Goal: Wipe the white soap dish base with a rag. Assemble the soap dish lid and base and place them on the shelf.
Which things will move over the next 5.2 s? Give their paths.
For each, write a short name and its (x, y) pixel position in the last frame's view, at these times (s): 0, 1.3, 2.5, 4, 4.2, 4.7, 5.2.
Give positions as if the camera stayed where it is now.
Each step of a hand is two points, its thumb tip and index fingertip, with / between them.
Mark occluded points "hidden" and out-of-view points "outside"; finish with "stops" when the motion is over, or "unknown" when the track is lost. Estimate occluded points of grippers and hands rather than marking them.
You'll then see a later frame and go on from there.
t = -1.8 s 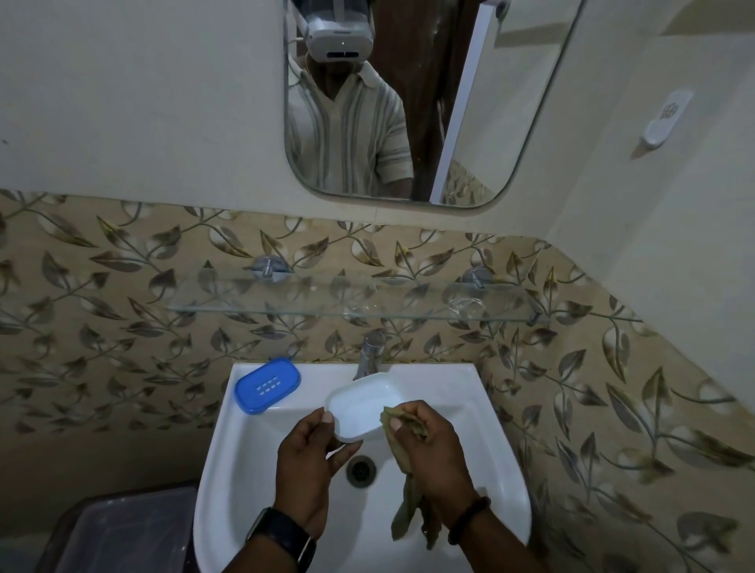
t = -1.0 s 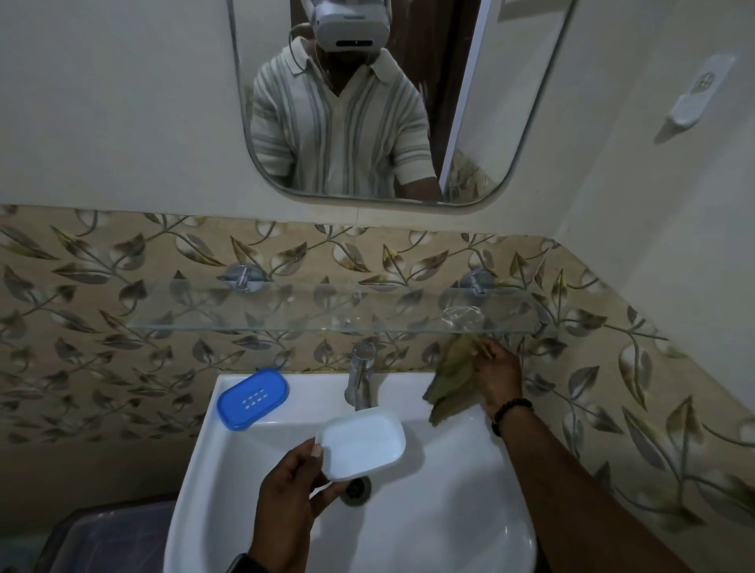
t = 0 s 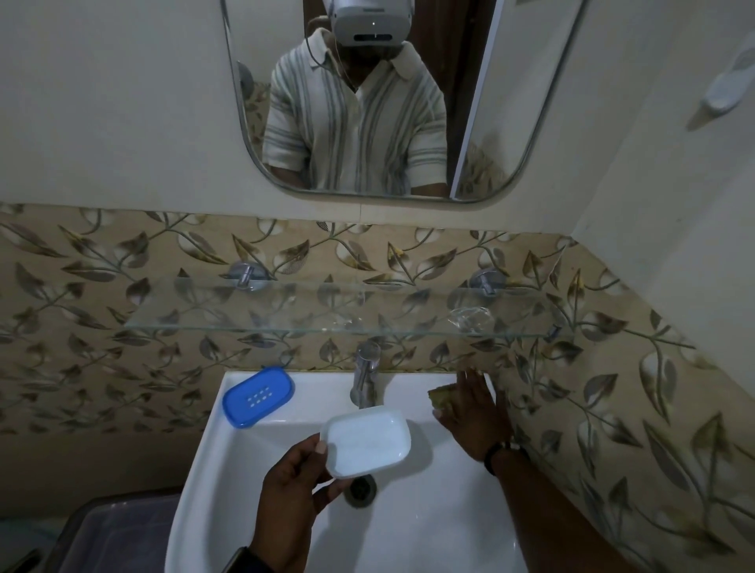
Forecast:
white soap dish half: (367, 442) (163, 521) (159, 475) (244, 406) (238, 413) (238, 411) (261, 420)
blue slotted soap dish half: (258, 396) (252, 399) (241, 445) (260, 443) (252, 456) (248, 442) (267, 449)
olive green rag: (446, 397) (455, 413) stops
left hand: (322, 446)/(330, 435) (106, 556)/(115, 546) (112, 503)/(96, 483) (208, 459)/(203, 397) (212, 472)/(213, 401) (225, 461)/(192, 395) (241, 470)/(232, 396)
right hand: (436, 405)/(461, 369) (246, 443)/(237, 390) (256, 429)/(220, 415) (284, 438)/(294, 367) (297, 428)/(291, 378) (274, 459)/(285, 364) (293, 470)/(321, 390)

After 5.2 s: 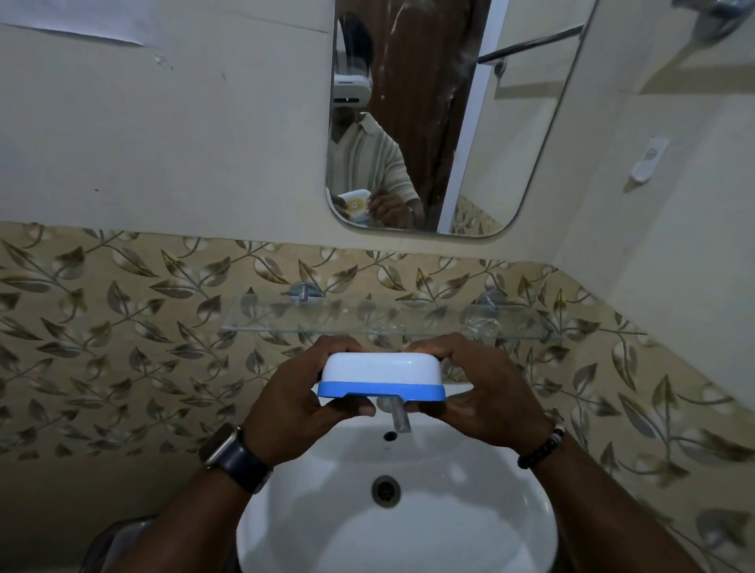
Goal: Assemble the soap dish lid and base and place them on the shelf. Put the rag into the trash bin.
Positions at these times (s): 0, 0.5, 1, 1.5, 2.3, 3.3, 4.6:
white soap dish half: (381, 367) (391, 360) (416, 294) (409, 303) stops
blue slotted soap dish half: (381, 391) (391, 385) (415, 319) (407, 322) stops
olive green rag: (473, 407) (473, 407) (473, 407) (473, 407) hidden (478, 401) (447, 427)
left hand: (373, 398)/(365, 350) (364, 374)/(365, 336) (403, 330)/(387, 279) (399, 318)/(390, 286) (459, 420)/(454, 388) (454, 430)/(467, 417) (434, 426)/(434, 410)
right hand: (410, 394)/(417, 349) (404, 401)/(410, 332) (425, 323)/(438, 279) (420, 324)/(424, 286) (466, 397)/(467, 362) (482, 451)/(484, 419) (468, 414)/(462, 414)

